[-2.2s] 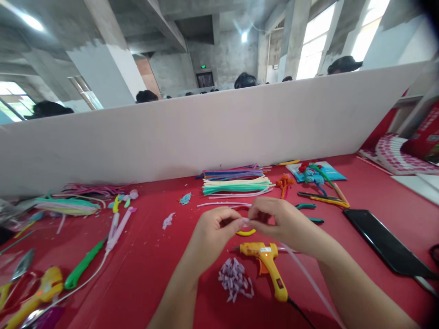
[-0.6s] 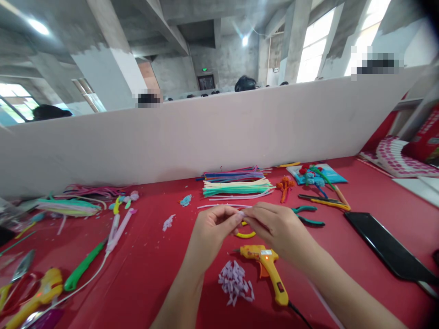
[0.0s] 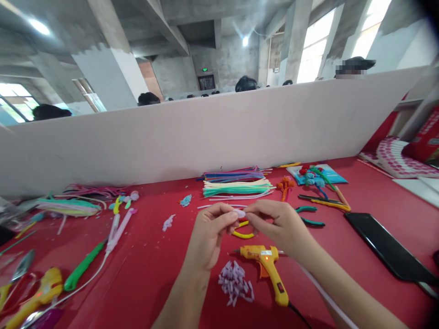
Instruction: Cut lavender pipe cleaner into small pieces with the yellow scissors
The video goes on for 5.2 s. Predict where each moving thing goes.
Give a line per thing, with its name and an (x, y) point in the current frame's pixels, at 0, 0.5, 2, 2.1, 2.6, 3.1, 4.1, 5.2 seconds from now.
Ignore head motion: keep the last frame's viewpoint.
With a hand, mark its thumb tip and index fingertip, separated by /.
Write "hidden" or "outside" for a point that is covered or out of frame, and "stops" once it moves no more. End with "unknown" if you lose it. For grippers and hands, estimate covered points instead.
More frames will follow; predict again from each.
lavender pipe cleaner: (241, 214) (243, 218) (243, 214) (237, 209) (246, 226) (234, 205) (237, 207) (238, 209)
left hand: (237, 215)/(237, 218) (237, 220)/(239, 228) (238, 217)/(238, 220) (233, 212)/(235, 215) (245, 227)/(246, 233) (232, 208)/(232, 211) (235, 210)/(237, 215) (235, 211)/(239, 216)
right hand: (251, 217)/(244, 222) (257, 223)/(254, 228) (247, 215)/(247, 221) (243, 215)/(243, 222) (251, 224)/(250, 228) (241, 217)/(237, 220) (243, 217)/(241, 224) (244, 220)/(242, 224)

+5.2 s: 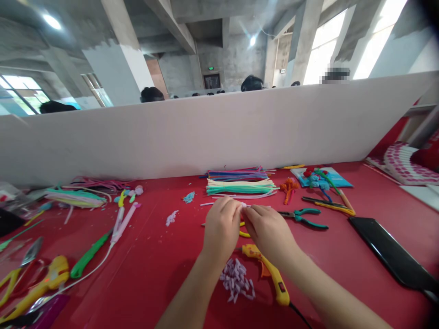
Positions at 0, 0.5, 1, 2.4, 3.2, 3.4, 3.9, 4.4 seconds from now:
lavender pipe cleaner: (243, 207) (254, 213) (242, 207) (253, 210) (254, 211) (250, 207) stops
left hand: (240, 209)/(244, 214) (248, 213)/(249, 217) (237, 209)/(242, 213) (248, 212)/(251, 210) (251, 213)/(254, 213) (245, 207)/(247, 203) (247, 210)/(248, 208) (242, 208)/(243, 206)
right hand: (248, 218)/(246, 222) (255, 210)/(255, 219) (244, 218)/(243, 224) (262, 215)/(258, 219) (265, 214)/(262, 219) (263, 212)/(259, 218) (260, 206)/(252, 209) (257, 206)/(255, 206)

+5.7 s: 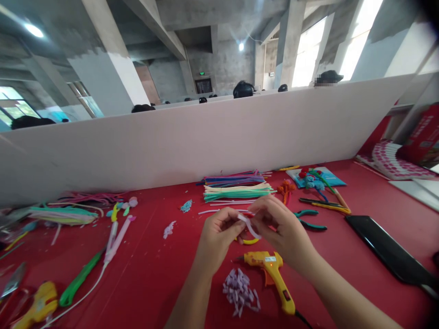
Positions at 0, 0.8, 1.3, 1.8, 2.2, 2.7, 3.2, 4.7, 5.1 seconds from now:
lavender pipe cleaner: (247, 222) (251, 220) (254, 215) (276, 234) (222, 237) (198, 240) (201, 238) hidden hidden
black smartphone: (385, 249) (385, 249) (385, 249) (385, 249) (385, 249) (375, 231) (342, 229) (326, 264) (329, 263)
left hand: (244, 222)/(246, 223) (252, 227)/(254, 227) (248, 225)/(250, 226) (275, 244)/(275, 259) (220, 250)/(221, 258) (198, 256)/(198, 255) (199, 256)/(199, 255) (274, 233)/(283, 231) (276, 232)/(283, 230)
right hand: (259, 221)/(252, 216) (256, 221)/(255, 226) (258, 213)/(254, 202) (287, 230)/(289, 234) (344, 236)/(353, 219) (365, 237)/(380, 222) (329, 245)/(343, 213) (329, 301)/(313, 242) (326, 295)/(312, 240)

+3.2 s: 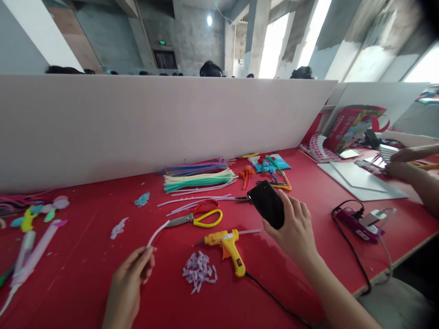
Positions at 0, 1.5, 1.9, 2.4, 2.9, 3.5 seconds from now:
black smartphone: (268, 204) (252, 236) (254, 235) (256, 234) stops
left hand: (152, 252)/(154, 252) (227, 216)/(235, 213) (229, 215)/(235, 212) (230, 214)/(238, 210) stops
right hand: (270, 218)/(281, 192) (264, 262)/(258, 218) (262, 257)/(258, 216) (264, 254)/(259, 217) unknown

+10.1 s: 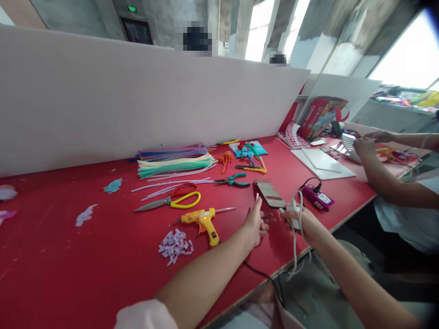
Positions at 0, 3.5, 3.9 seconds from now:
lavender pipe cleaner: hidden (212, 131) (206, 143)
white charger with cable: (296, 222) (321, 168) (361, 116)
left hand: (261, 201)/(273, 215) (222, 117)/(244, 96) (224, 141)/(243, 140)
right hand: (283, 215)/(284, 210) (321, 157)/(307, 157) (383, 101)/(334, 105)

